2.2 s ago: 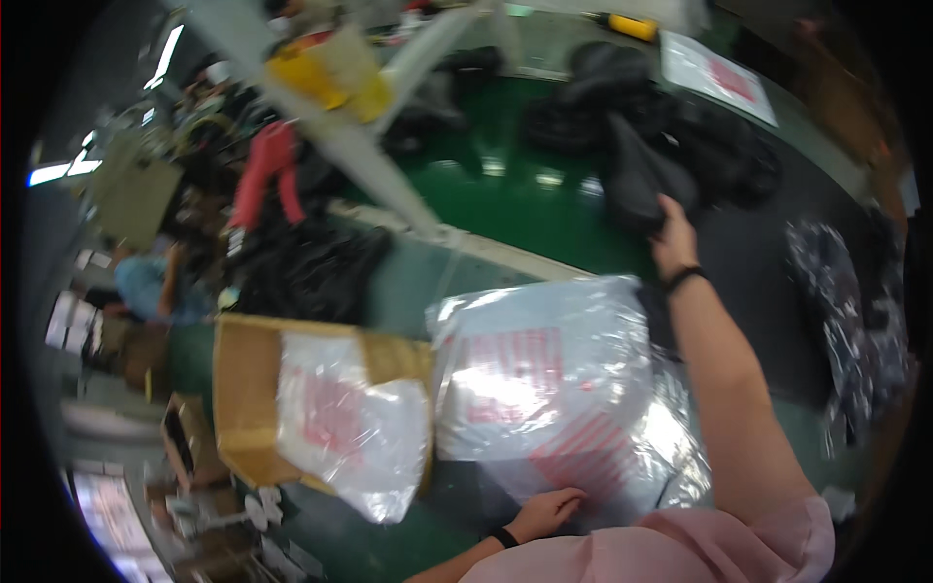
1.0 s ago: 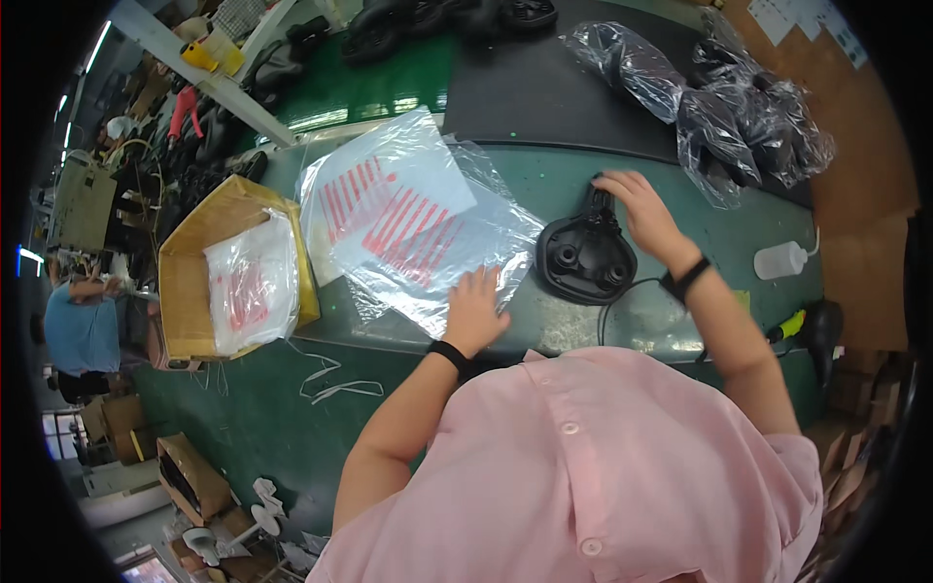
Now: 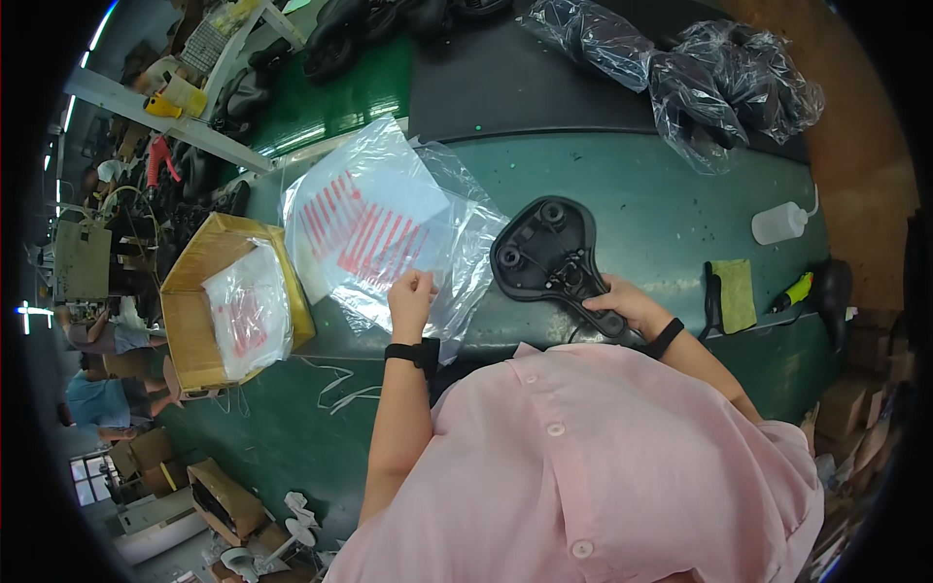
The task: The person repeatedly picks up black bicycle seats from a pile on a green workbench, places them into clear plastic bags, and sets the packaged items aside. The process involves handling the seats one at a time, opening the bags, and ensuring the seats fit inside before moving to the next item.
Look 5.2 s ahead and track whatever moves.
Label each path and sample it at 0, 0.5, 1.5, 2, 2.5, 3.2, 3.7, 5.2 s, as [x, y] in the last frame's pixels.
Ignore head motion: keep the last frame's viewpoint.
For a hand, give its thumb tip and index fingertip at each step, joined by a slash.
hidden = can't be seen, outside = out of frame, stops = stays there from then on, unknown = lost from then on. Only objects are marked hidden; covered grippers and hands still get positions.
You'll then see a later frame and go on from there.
black bicycle seat: [554, 259] [441, 211] [452, 256] [604, 58] [693, 95] stops
clear plastic bag with red print: [401, 255] [412, 272] [440, 251] [603, 77] [696, 103] stops
black bicycle seat: [339, 17] [339, 17] [339, 17] [339, 17] [339, 17] [549, 92] [578, 202] [507, 192]
left hand: [433, 279]/[434, 284] [453, 275]/[448, 276] [441, 309]/[448, 291] [483, 307]/[491, 281] [448, 328]/[455, 319] [432, 283]/[427, 247] [518, 289]/[508, 262] [386, 268]/[382, 276]
right hand: [585, 306]/[575, 290] [464, 265]/[459, 250] [481, 293]/[484, 269] [582, 80]/[578, 78] [320, 35]/[324, 48] [579, 163]/[586, 124] [595, 274]/[622, 223] [524, 261]/[533, 217]

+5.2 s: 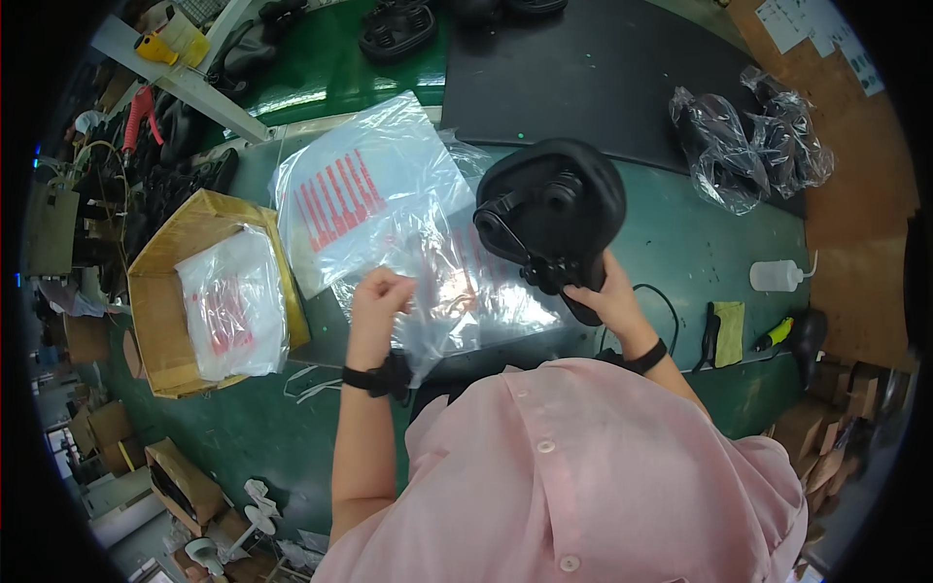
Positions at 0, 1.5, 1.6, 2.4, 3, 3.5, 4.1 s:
black bicycle seat: [554, 216] [531, 243] [533, 239] [685, 85] [685, 85] hidden hidden
clear plastic bag with red print: [445, 291] [530, 235] [535, 238] [682, 84] [682, 84] hidden hidden
left hand: [411, 281]/[405, 290] [519, 353]/[546, 340] [542, 363]/[570, 351] unknown
right hand: [564, 292]/[572, 245] [556, 316]/[546, 284] [553, 311]/[547, 276] [641, 147]/[635, 140] [581, 368]/[577, 357] [517, 380]/[520, 368] [491, 385]/[498, 374]

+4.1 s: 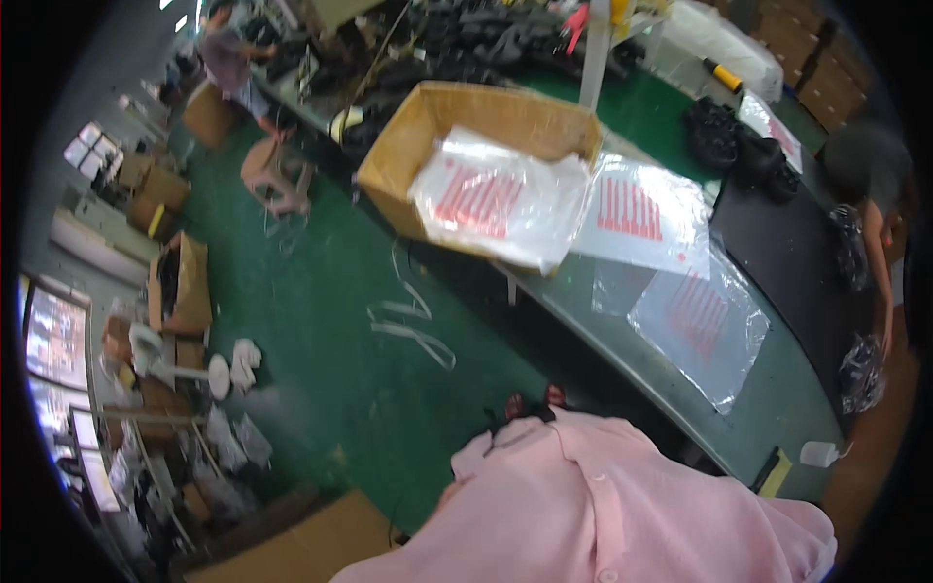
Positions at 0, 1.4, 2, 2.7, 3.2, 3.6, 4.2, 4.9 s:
black bicycle seat: hidden [382, 155] [424, 94] [572, 85] [572, 85] [584, 93] [617, 95] [636, 123]
black bicycle seat: hidden [485, 88] [534, 145] [615, 132] [684, 143] [732, 155] [732, 155] hidden
black bicycle seat: hidden [423, 104] [423, 104] [432, 128] [418, 133] [378, 98] [562, 7] hidden
black bicycle seat: hidden [601, 56] [601, 56] [601, 56] [601, 56] [601, 56] [608, 63] [616, 71]
right hand: [649, 408]/[648, 407] [487, 63]/[493, 63] [540, 132]/[535, 116] [624, 118]/[637, 97] [679, 135]/[685, 136] [638, 66]/[637, 69] [653, 84]/[655, 86] [702, 129]/[709, 131]

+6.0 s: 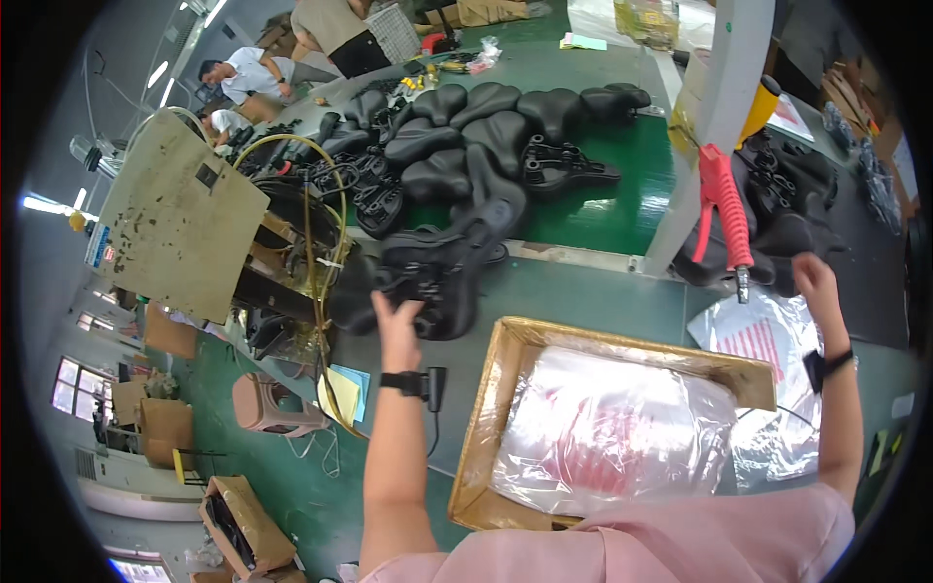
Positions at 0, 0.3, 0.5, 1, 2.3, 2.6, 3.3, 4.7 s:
black bicycle seat: [437, 274] [530, 356] [659, 355] [785, 389] hidden hidden hidden hidden
black bicycle seat: [432, 259] [432, 259] [432, 259] [432, 259] [440, 303] [422, 327] [379, 428] hidden
black bicycle seat: [350, 296] [350, 296] [350, 296] [350, 296] [350, 296] [350, 296] [387, 454] [790, 561]
left hand: [416, 309]/[395, 283] [439, 367]/[417, 287] [551, 391]/[559, 301] [436, 321]/[427, 271] [429, 351]/[432, 340] [399, 357]/[398, 352] [422, 501]/[403, 472] [308, 462]/[285, 424]
right hand: [795, 271]/[794, 263] [751, 473]/[754, 387] [751, 467]/[731, 416] [854, 445]/[839, 437] [727, 534]/[732, 515] [736, 546]/[739, 533] outside/[643, 559] [788, 573]/[797, 565]

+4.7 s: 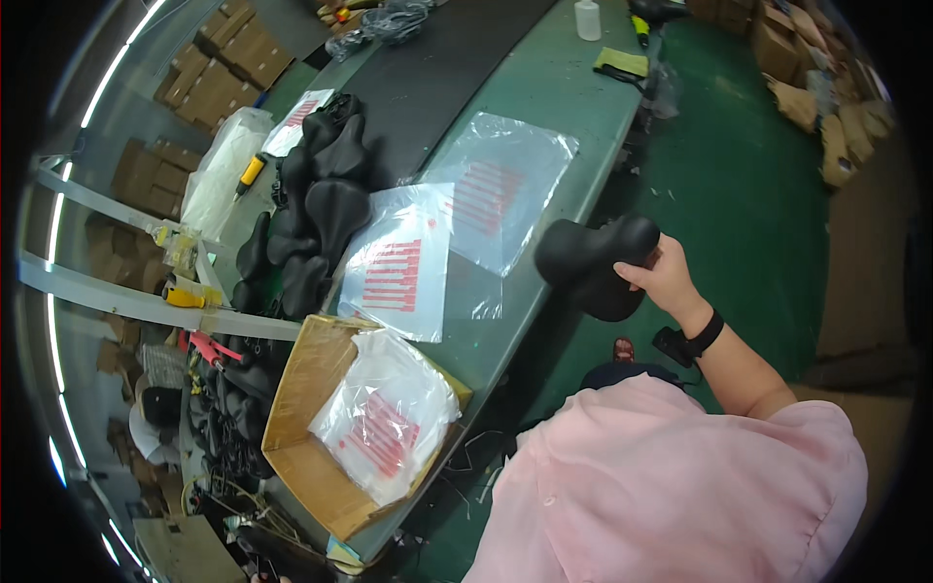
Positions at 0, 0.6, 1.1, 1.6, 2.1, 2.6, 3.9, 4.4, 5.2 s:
black bicycle seat: hidden [394, 255] [320, 220] [374, 257] stops
black bicycle seat: [595, 262] [544, 119] [520, 106] [511, 139] [522, 131] [526, 133] [507, 130] [495, 235] [507, 228]
clear plastic bag with red print: [499, 189] [499, 189] [499, 189] [493, 186] [464, 224] [449, 222] [483, 224] [489, 215] [475, 171]
left hand: [282, 576]/[257, 568] [360, 252]/[356, 220] [378, 200]/[353, 196] [477, 243]/[440, 246] [438, 301]/[406, 307] [506, 182]/[468, 191] [494, 205]/[500, 211] [459, 267]/[463, 264] [439, 204]/[449, 212]
right hand: [618, 262]/[622, 241] [559, 101]/[551, 81] [552, 118]/[524, 111] [528, 150]/[533, 141] [547, 119]/[547, 122] [565, 117]/[558, 120] [543, 118]/[533, 121] [524, 173]/[497, 169] [525, 154]/[500, 157]

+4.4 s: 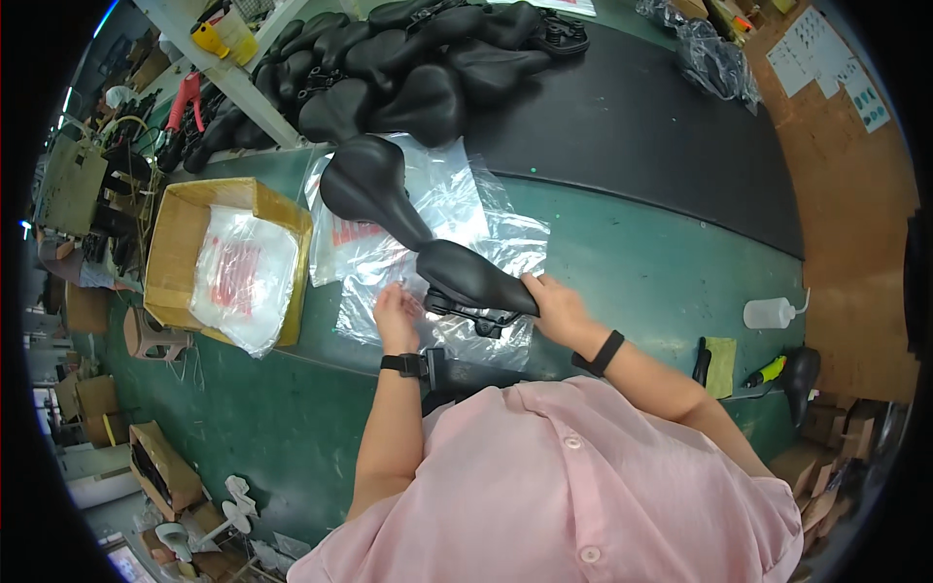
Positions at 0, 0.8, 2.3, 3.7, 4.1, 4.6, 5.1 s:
black bicycle seat: [372, 187] [372, 187] [372, 187] [577, 253] [562, 248] [508, 258] [566, 230]
black bicycle seat: [472, 286] [482, 298] [649, 100] hidden hidden hidden hidden
clear plastic bag with red print: [452, 306] [463, 305] [652, 99] hidden hidden hidden hidden
clear plastic bag with red print: hidden hidden [462, 283] [453, 290] [457, 292] [428, 291] [452, 308]
left hand: [401, 280]/[408, 282] [435, 251]/[433, 263] [463, 328]/[458, 293] [458, 316]/[455, 310] [459, 291]/[450, 300] [513, 324]/[508, 321] [417, 294]/[420, 295]
right hand: [533, 315]/[526, 284] [549, 316]/[538, 287] [647, 144]/[637, 138] [599, 308]/[623, 278] [571, 297]/[564, 285] [528, 323]/[520, 290] [576, 292]/[589, 251]

